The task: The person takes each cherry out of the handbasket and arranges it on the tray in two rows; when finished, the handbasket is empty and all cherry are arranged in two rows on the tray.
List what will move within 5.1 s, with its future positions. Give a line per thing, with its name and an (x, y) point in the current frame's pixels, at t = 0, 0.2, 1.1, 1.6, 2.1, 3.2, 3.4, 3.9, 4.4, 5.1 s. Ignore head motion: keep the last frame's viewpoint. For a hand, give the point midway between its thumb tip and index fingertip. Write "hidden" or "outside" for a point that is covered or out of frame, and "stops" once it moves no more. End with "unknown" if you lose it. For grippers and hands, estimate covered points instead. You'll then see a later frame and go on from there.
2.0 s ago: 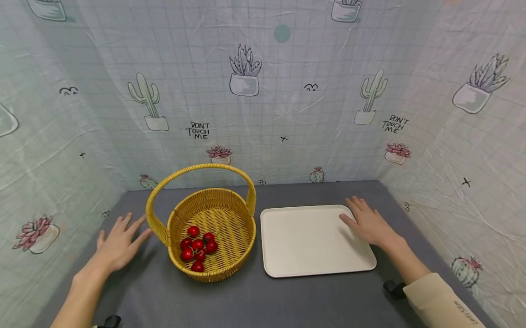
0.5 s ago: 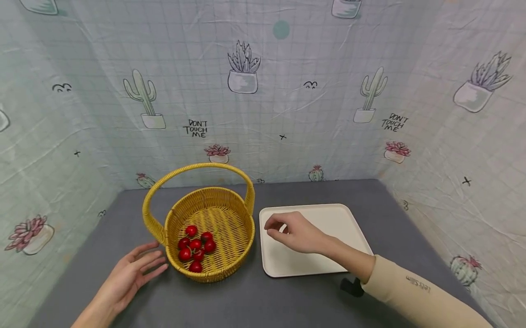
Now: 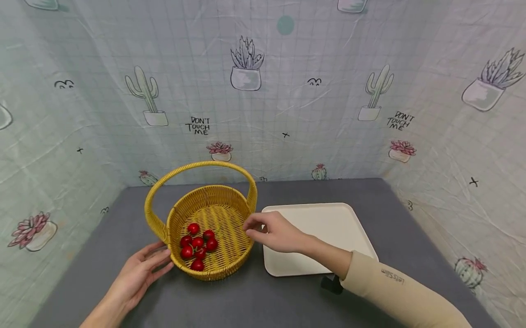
red cherry: (212, 244) (212, 244) (212, 244) (212, 244) (211, 245) (212, 243) (213, 239) (217, 236) (235, 230) (262, 219)
right hand: (243, 234) (235, 235) (215, 235) (211, 240) (209, 243) (209, 245) (210, 242) (212, 237) (229, 234) (259, 222)

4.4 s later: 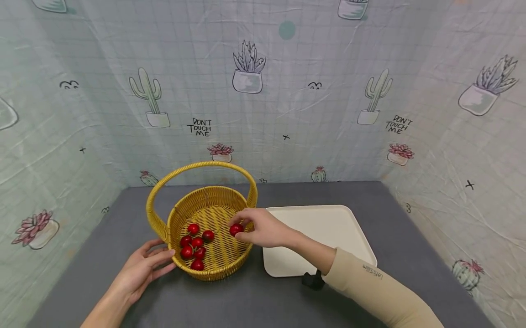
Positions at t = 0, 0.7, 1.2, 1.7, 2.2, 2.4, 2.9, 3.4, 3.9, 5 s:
red cherry: (236, 230) (262, 220) (274, 217) (281, 217) (277, 218) stops
right hand: (229, 234) (259, 222) (272, 219) (280, 218) (277, 218) (276, 219) (278, 216) (270, 214) (247, 225) (205, 250)

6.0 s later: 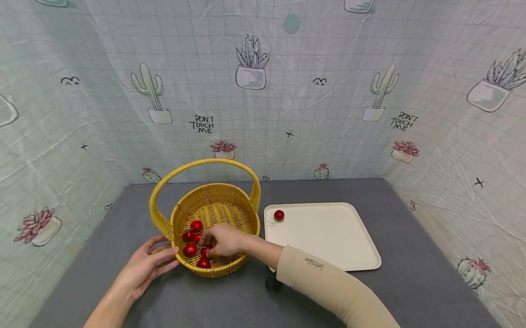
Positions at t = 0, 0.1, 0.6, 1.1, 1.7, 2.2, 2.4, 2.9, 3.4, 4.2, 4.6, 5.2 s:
red cherry: (205, 251) (206, 251) (212, 236) (224, 225) (250, 217) (272, 210) (280, 208) (293, 207) (298, 211) stops
right hand: (202, 252) (203, 252) (209, 239) (220, 227) (246, 219) (270, 211) (278, 210) (292, 208) (296, 211) (297, 212) (296, 209) (279, 215)

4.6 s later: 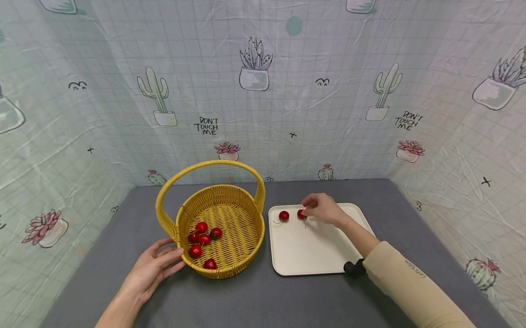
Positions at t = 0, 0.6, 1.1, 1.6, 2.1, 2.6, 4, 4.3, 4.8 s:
red cherry: (216, 233) (216, 233) (216, 233) (216, 233) (216, 233) (216, 233) (218, 227) (221, 221) (217, 225)
right hand: (301, 209) (284, 215) (264, 225) (240, 232) (230, 232) (220, 233) (209, 234) (209, 229) (211, 228)

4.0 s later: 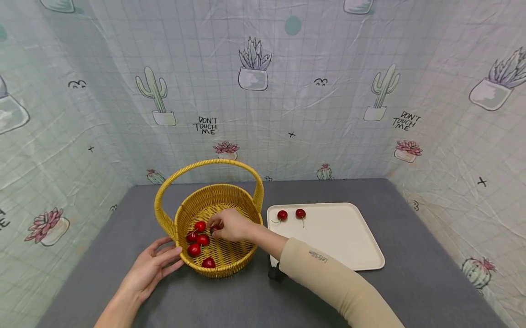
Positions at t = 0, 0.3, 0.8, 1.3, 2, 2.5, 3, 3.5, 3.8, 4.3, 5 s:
red cherry: (217, 226) (220, 220) (216, 223) (223, 225) (239, 223) (254, 219) (269, 218) (288, 210) (298, 207) (309, 205) (316, 209)
right hand: (208, 232) (208, 228) (210, 226) (216, 226) (232, 224) (248, 222) (264, 220) (283, 213) (292, 209) (306, 206) (313, 211)

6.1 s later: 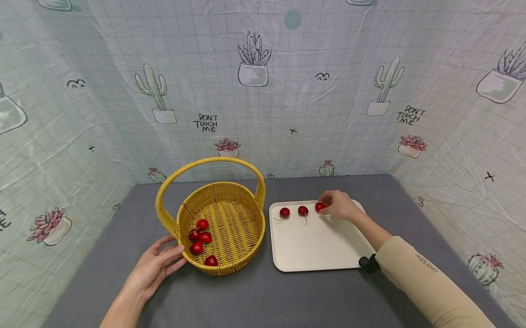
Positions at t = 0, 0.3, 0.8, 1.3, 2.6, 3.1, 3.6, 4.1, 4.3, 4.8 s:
red cherry: (211, 261) (211, 261) (211, 261) (211, 261) (211, 261) (211, 261) (211, 261) (215, 258) (219, 251) (224, 239)
right hand: (318, 208) (318, 204) (301, 207) (272, 221) (218, 257) (209, 262) (208, 265) (211, 260) (216, 254) (220, 243)

